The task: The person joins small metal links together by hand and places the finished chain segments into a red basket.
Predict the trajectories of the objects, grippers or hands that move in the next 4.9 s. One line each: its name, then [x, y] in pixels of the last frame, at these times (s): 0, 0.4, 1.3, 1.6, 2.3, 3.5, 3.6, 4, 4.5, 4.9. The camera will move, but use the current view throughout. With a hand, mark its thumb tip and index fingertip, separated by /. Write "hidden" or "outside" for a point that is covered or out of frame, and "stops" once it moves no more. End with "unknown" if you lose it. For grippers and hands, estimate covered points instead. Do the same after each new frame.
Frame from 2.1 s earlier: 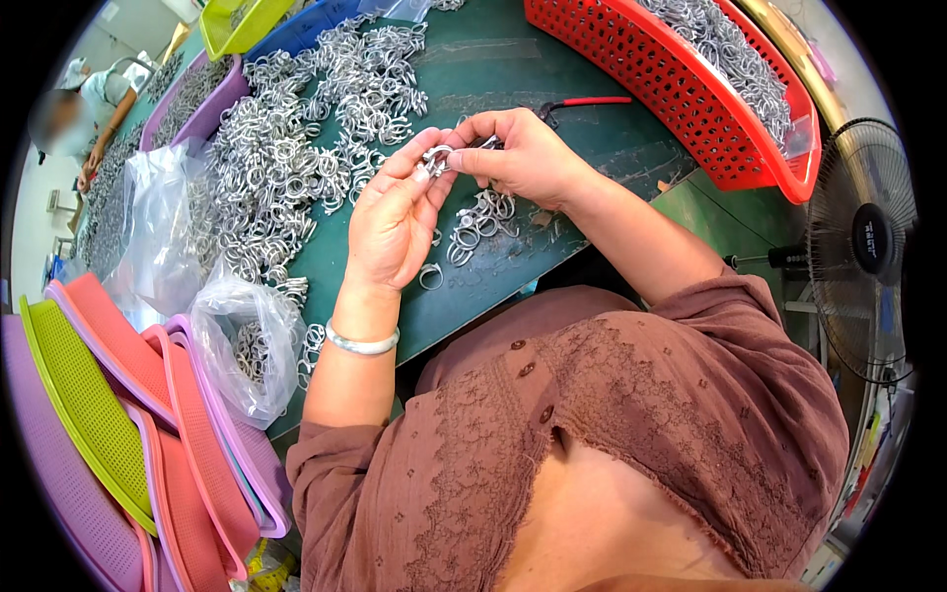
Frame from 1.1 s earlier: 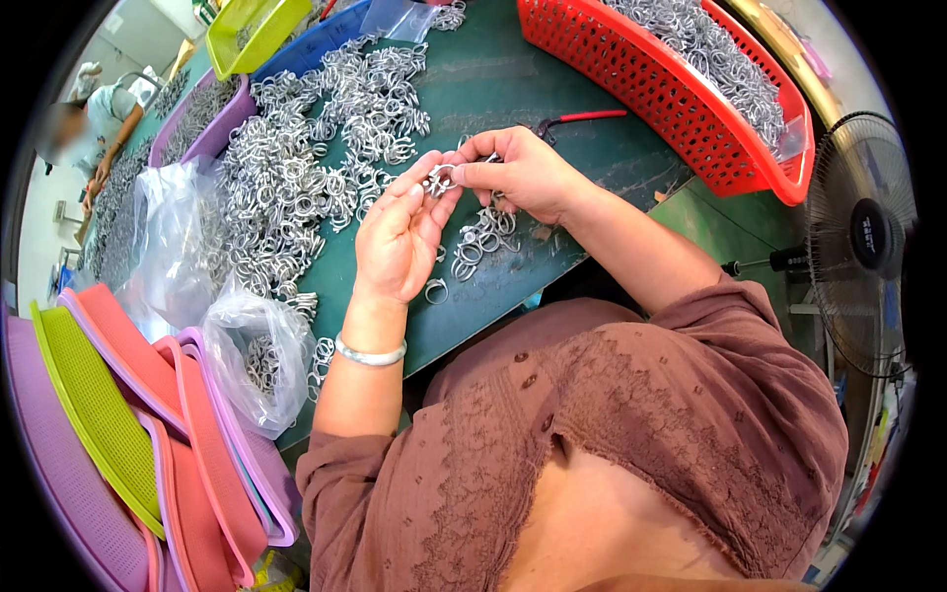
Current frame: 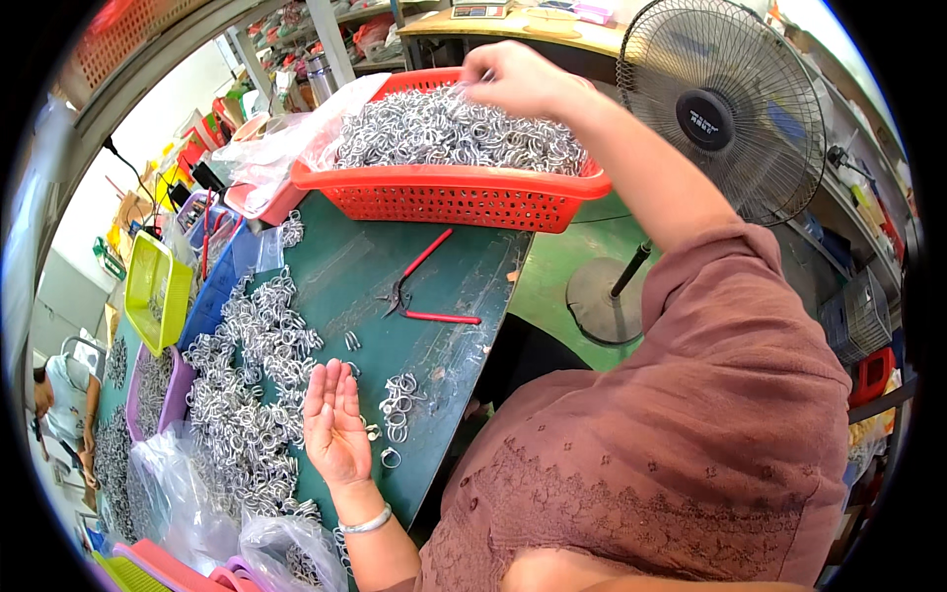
large tangled cluster of silver rings: [398, 404] [398, 404] [398, 404] [398, 404] [370, 376] [340, 387] stops
short chain of silver rings: hidden hidden [345, 374] [351, 354] [344, 362] hidden hidden hidden hidden hidden
left hand: [325, 405]/[319, 366] [326, 401]/[320, 362] [295, 395]/[293, 382] [312, 391]/[308, 378] [386, 396]/[360, 373] [339, 390]/[331, 368] [341, 390]/[332, 368] [356, 387]/[343, 369] [351, 389]/[346, 375] [344, 390]/[347, 379]
right hand: [470, 94]/[474, 86] [527, 65]/[528, 55] [358, 356]/[351, 347] [358, 338]/[348, 330] [387, 370]/[351, 354] [358, 372]/[351, 364] [354, 369]/[347, 364] [350, 359]/[347, 363] [352, 356]/[344, 360] [352, 356]/[341, 353]

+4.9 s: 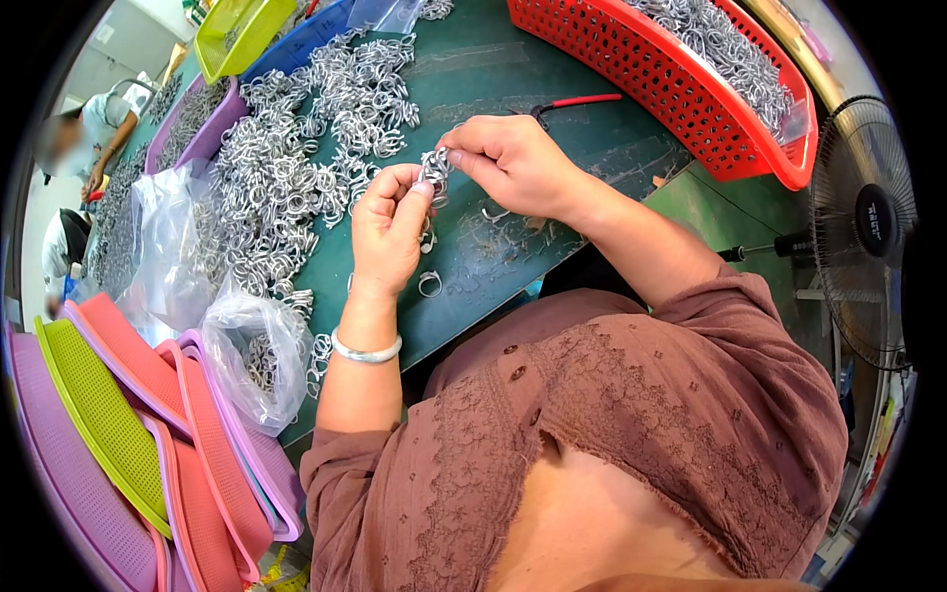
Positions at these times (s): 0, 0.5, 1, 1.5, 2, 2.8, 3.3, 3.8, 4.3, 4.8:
large tangled cluster of silver rings: [434, 176] [424, 184] [430, 180] [426, 183] [429, 189] [435, 181] [432, 168] [424, 174] [425, 161] [423, 154]
left hand: [421, 185]/[430, 175] [403, 179]/[423, 170] [410, 179]/[427, 170] [406, 178]/[426, 171] [413, 181]/[428, 171] [408, 169]/[432, 169] [431, 180]/[435, 175] [439, 186]/[419, 180] [419, 178]/[422, 168] [423, 177]/[418, 171]
right hand: [455, 151]/[443, 143] [451, 164]/[440, 152] [451, 162]/[435, 157] [452, 164]/[437, 158] [450, 164]/[426, 158] [452, 154]/[444, 151] [451, 152]/[442, 145] stops

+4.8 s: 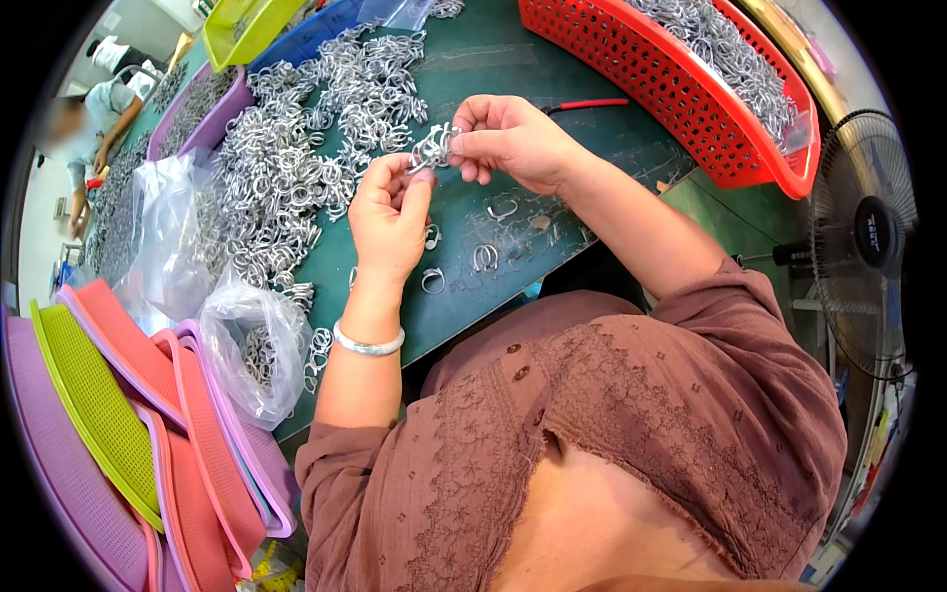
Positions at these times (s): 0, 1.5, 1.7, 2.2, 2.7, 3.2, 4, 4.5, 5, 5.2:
large tangled cluster of silver rings: [431, 149] [448, 163] [450, 171] [439, 177] [434, 179] [426, 176] [437, 163] [445, 169] [433, 164] [431, 155]
left hand: [430, 173]/[425, 167] [430, 177]/[436, 175] [437, 183]/[440, 188] [420, 176]/[428, 185] [419, 177]/[429, 168] [411, 170]/[420, 161] [420, 170]/[428, 167] [431, 183]/[430, 192] [420, 174]/[424, 190] [416, 174]/[418, 187]
right hand: [453, 140]/[457, 139] [454, 150]/[443, 144] [454, 161]/[442, 156] [455, 169]/[445, 161] [443, 157]/[441, 158] [439, 152]/[436, 148] [448, 155]/[431, 147] [449, 146]/[434, 133] [447, 142]/[442, 125] [451, 146]/[450, 134]

